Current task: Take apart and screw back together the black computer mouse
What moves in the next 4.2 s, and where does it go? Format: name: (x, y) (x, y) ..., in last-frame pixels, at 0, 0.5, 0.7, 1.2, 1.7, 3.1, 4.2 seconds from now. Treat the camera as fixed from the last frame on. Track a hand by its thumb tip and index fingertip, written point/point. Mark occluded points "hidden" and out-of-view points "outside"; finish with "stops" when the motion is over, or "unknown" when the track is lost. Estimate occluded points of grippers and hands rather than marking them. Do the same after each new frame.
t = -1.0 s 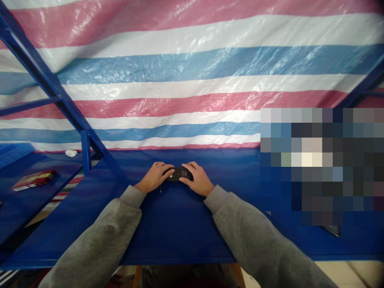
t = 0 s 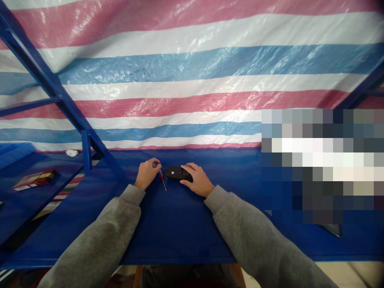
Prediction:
small screwdriver with red and clear handle: (161, 175) (163, 175) (161, 171) (168, 167) (170, 165) (170, 160) (172, 160)
left hand: (160, 164)/(161, 164) (162, 164)/(161, 164) (157, 160)/(157, 159) (159, 157)/(157, 154) (160, 157)/(158, 154) (162, 158)/(157, 155) (164, 158)/(158, 155)
right hand: (181, 181)/(180, 166) (181, 181)/(180, 166) (182, 181)/(180, 166) (176, 183)/(177, 172) (180, 177)/(180, 179) (188, 169)/(186, 172) (189, 167)/(187, 169)

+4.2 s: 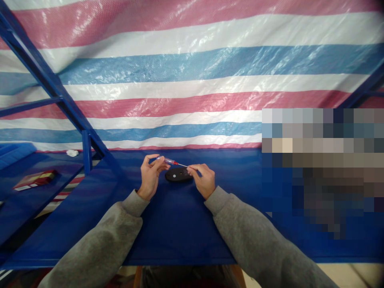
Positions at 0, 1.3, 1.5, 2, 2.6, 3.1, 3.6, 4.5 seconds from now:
small screwdriver with red and clear handle: (174, 162) (173, 163) (173, 163) (173, 163) (172, 163) (168, 159) (161, 155) (165, 157)
left hand: (164, 158)/(158, 156) (163, 158)/(158, 154) (163, 158)/(157, 154) (163, 158)/(157, 155) (163, 158)/(157, 154) (158, 154)/(152, 152) (158, 146)/(154, 139) (165, 153)/(165, 145)
right hand: (190, 168)/(187, 170) (187, 169)/(184, 170) (187, 169)/(184, 171) (187, 170)/(184, 171) (187, 170)/(185, 171) (194, 166)/(188, 163) (180, 184)/(179, 167) (179, 183)/(180, 167)

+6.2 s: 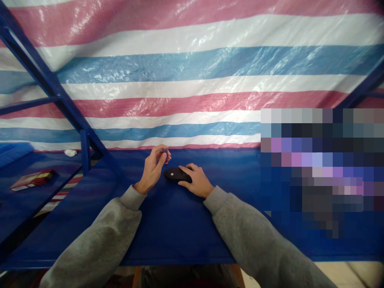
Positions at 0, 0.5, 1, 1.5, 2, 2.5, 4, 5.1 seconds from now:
left hand: (166, 155)/(167, 148) (161, 148)/(162, 148) (160, 148)/(161, 150) (156, 147)/(163, 152) (158, 148)/(162, 151) (160, 150)/(162, 152) stops

